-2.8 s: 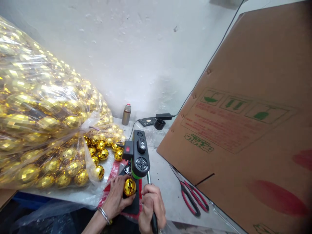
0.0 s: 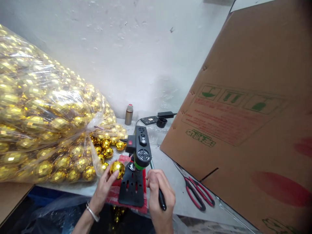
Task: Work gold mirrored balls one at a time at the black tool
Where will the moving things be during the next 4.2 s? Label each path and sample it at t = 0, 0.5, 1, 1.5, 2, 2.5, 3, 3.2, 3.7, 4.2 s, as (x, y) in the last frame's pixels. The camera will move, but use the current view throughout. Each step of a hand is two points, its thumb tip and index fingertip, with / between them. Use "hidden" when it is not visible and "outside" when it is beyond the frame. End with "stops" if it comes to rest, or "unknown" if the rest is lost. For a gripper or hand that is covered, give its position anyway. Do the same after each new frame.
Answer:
gold mirrored ball: (117, 170) (130, 179) (133, 185) (134, 182) (134, 182) (134, 182) (134, 182) (134, 182) (124, 219) hidden
black drill press lever: (160, 194) (160, 195) (160, 196) (160, 196) (156, 201) (155, 202) (151, 203) (147, 199) (158, 196) (157, 197)
left hand: (117, 168)/(116, 161) (132, 183)/(129, 171) (133, 192)/(131, 177) (135, 188)/(134, 174) (135, 189)/(135, 175) (136, 189)/(135, 175) (136, 189)/(135, 177) (137, 188)/(135, 176) (123, 198)/(121, 175) (116, 156)/(117, 149)
right hand: (152, 175)/(146, 186) (151, 176)/(145, 184) (152, 177)/(146, 185) (153, 178)/(146, 186) (152, 185)/(144, 194) (150, 187)/(142, 195) (148, 190)/(140, 196) (145, 192)/(139, 195) (152, 175)/(146, 186) (152, 179)/(145, 188)

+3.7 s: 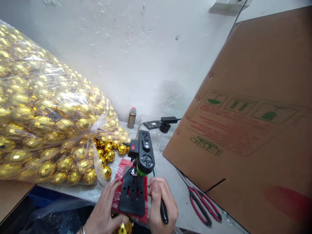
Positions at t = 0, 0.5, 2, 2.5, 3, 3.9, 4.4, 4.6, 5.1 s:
gold mirrored ball: (110, 156) (114, 157) (135, 187) (135, 186) (134, 186) (133, 189) hidden hidden hidden
gold mirrored ball: (106, 173) (106, 173) (106, 173) (106, 173) (106, 173) (106, 173) (107, 172) (111, 169) (126, 182)
black drill press lever: (162, 205) (161, 207) (162, 209) (158, 207) (157, 212) (165, 197) (159, 206) (159, 206) (166, 197)
left hand: (123, 205)/(122, 180) (117, 160)/(118, 153) (137, 196)/(136, 182) (136, 197)/(136, 183) (136, 196)/(137, 181) (135, 198)/(135, 181) (110, 173)/(112, 170) (113, 175)/(115, 165) (129, 185)/(124, 174)
right hand: (156, 183)/(148, 194) (155, 187)/(148, 196) (156, 187)/(148, 199) (155, 191)/(145, 202) (153, 194)/(144, 203) (156, 180)/(149, 192) (153, 186)/(146, 197) (154, 186)/(147, 197) (156, 174)/(153, 190)

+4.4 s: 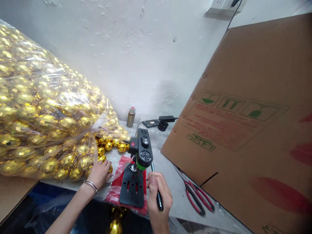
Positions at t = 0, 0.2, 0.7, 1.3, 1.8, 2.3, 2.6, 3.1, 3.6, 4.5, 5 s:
gold mirrored ball: (109, 168) (112, 165) (127, 176) (133, 183) (128, 175) (134, 182) (135, 182) (135, 181) (135, 181) (135, 181) (129, 192)
black drill press lever: (158, 195) (158, 195) (164, 186) (163, 192) (164, 192) (166, 189) (161, 196) (157, 196) (156, 198) (152, 200) (165, 190)
left hand: (111, 170)/(113, 167) (114, 171)/(116, 162) (129, 180)/(125, 171) (133, 192)/(131, 179) (129, 177)/(126, 171) (134, 190)/(132, 177) (135, 191)/(133, 178) (135, 192)/(134, 179) (135, 192)/(134, 178) (135, 191)/(134, 178) (128, 204)/(128, 184)
right hand: (153, 178)/(147, 188) (153, 178)/(147, 188) (155, 167)/(152, 180) (155, 172)/(150, 182) (155, 173)/(150, 182) (156, 169)/(150, 180) (154, 179)/(147, 189) (153, 185)/(145, 194) (154, 186)/(145, 195) (150, 189)/(142, 195) (156, 171)/(151, 182)

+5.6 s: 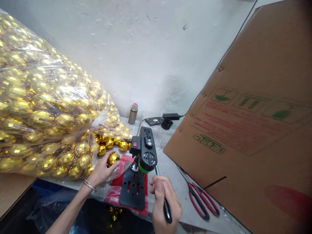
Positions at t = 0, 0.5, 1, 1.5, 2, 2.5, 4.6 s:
gold mirrored ball: (114, 160) (132, 178) (135, 183) (136, 183) (136, 183) (136, 183) hidden
black drill press lever: (165, 205) (169, 201) (167, 206) (160, 206) (160, 208) (159, 209) (167, 196)
left hand: (118, 162)/(116, 153) (134, 183)/(131, 171) (136, 192)/(137, 177) (135, 193)/(137, 180) (137, 192)/(137, 179) (136, 192)/(138, 177) unknown
right hand: (158, 183)/(151, 196) (160, 178)/(153, 190) (159, 184)/(150, 194) (157, 191)/(147, 199) (157, 191)/(147, 198) (158, 191)/(147, 200) (151, 207)/(154, 194)

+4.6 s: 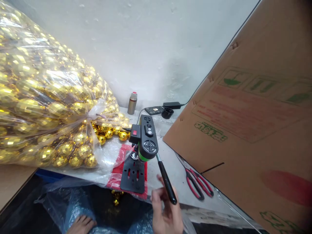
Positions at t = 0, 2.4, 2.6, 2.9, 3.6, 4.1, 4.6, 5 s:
gold mirrored ball: hidden (118, 161) (125, 164) (131, 168) (135, 172) stops
black drill press lever: (166, 182) (161, 182) (161, 182) (161, 182) (166, 194) (158, 193) (157, 193) (157, 199)

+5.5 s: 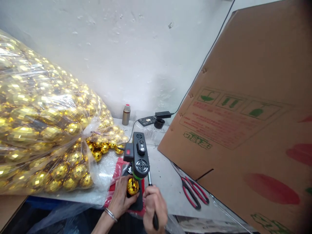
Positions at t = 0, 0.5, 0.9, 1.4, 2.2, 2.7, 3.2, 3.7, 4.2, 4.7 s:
gold mirrored ball: (133, 187) (111, 217) hidden hidden hidden hidden hidden hidden hidden hidden
gold mirrored ball: (97, 157) (97, 157) (97, 153) (121, 179) (130, 184) (128, 181) (132, 187) stops
black drill press lever: (154, 213) (158, 207) (157, 209) (162, 207) (162, 211) (163, 209) (162, 210) (155, 212) stops
left hand: (135, 192)/(133, 178) (106, 165)/(109, 157) (104, 157)/(105, 157) (123, 179)/(121, 171) (133, 191)/(129, 177) (130, 185)/(127, 175) (133, 193)/(131, 180) stops
right hand: (150, 199)/(142, 205) (152, 189)/(144, 201) (152, 190)/(144, 203) (153, 184)/(148, 194) (153, 187)/(147, 199) (154, 182)/(147, 194) (153, 184)/(145, 195) (152, 194)/(144, 205) stops

